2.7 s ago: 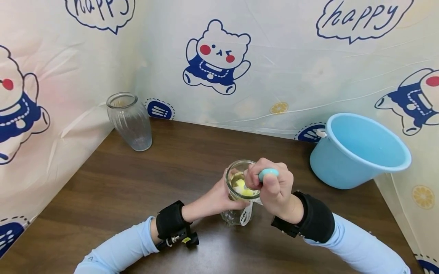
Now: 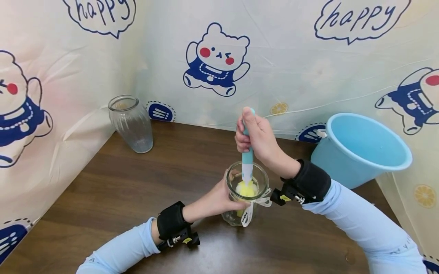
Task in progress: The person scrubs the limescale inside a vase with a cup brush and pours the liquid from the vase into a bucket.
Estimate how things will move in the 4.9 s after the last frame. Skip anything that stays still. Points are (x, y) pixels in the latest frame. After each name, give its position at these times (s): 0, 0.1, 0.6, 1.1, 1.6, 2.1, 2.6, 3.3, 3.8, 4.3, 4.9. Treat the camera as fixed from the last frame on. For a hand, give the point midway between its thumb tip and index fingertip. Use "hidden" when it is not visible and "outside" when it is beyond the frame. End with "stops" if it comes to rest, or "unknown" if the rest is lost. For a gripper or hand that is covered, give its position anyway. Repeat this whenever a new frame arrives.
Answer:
teal-handled cup brush with yellow sponge head: (247, 169) (249, 170) (249, 181) (259, 159) (261, 162) (250, 181) (258, 171) (264, 166) (249, 184) (258, 178) (266, 176)
right hand: (239, 120) (239, 124) (240, 136) (268, 103) (278, 108) (258, 135) (274, 122) (291, 118) (264, 141) (286, 138) (302, 146)

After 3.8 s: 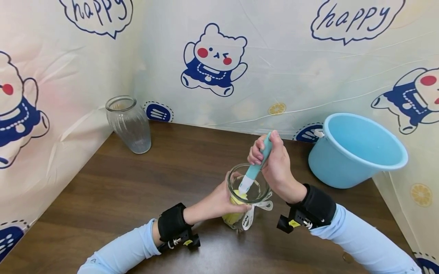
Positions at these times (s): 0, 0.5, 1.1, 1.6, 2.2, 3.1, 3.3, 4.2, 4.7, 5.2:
teal-handled cup brush with yellow sponge head: (246, 183) (256, 177) (263, 175) (249, 186) (248, 188) (258, 182) (252, 186) (257, 182) (258, 179) (253, 188)
right hand: (262, 141) (283, 137) (298, 146) (271, 160) (267, 163) (286, 166) (268, 169) (280, 162) (271, 150) (254, 153)

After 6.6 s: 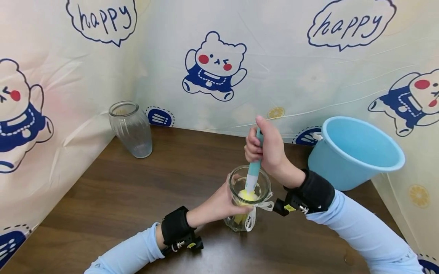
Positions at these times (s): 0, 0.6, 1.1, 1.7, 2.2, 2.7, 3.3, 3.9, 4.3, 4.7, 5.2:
teal-handled cup brush with yellow sponge head: (252, 179) (254, 184) (265, 164) (255, 185) (257, 182) (269, 167) (252, 186) (262, 178) (267, 175) (252, 189) (253, 191)
right hand: (253, 132) (262, 138) (287, 112) (274, 140) (277, 137) (302, 121) (277, 150) (294, 140) (303, 141) (274, 160) (276, 165)

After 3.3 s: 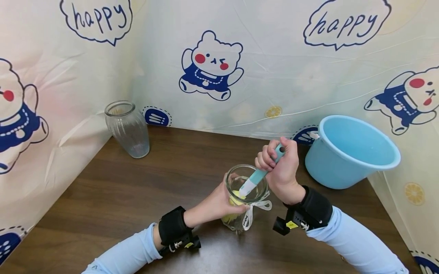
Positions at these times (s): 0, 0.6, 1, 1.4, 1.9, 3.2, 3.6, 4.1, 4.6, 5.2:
teal-handled cup brush with yellow sponge head: (248, 186) (258, 177) (263, 174) (248, 188) (249, 191) (246, 188) (257, 180) (250, 183) (246, 188) (247, 186)
right hand: (273, 149) (290, 139) (299, 140) (270, 159) (272, 164) (263, 170) (284, 159) (255, 162) (245, 166) (246, 159)

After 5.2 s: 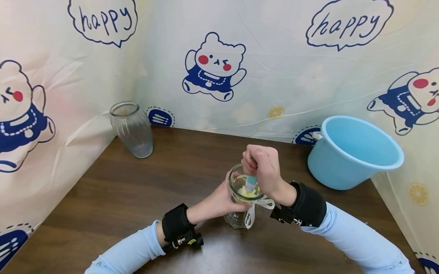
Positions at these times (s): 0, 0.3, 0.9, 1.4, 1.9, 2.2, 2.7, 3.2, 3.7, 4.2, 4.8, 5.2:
teal-handled cup brush with yellow sponge head: (250, 185) (250, 174) (245, 174) (245, 184) (248, 176) (248, 158) (248, 157) (245, 176) (244, 178) (250, 156) (257, 158) (253, 178)
right hand: (249, 158) (241, 140) (224, 134) (225, 148) (236, 134) (236, 107) (236, 105) (230, 130) (228, 133) (240, 101) (262, 105) (264, 132)

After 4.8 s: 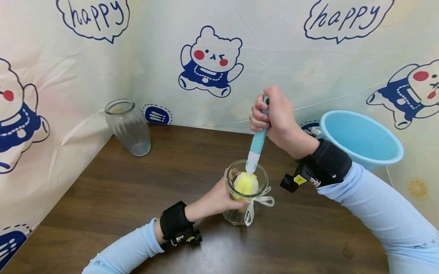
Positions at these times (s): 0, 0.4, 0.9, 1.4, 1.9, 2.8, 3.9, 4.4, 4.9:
teal-handled cup brush with yellow sponge head: (254, 156) (250, 176) (252, 175) (263, 158) (261, 162) (249, 179) (249, 182) (246, 185) (256, 181)
right hand: (259, 101) (261, 129) (264, 129) (286, 108) (290, 119) (272, 141) (269, 159) (263, 163) (284, 161)

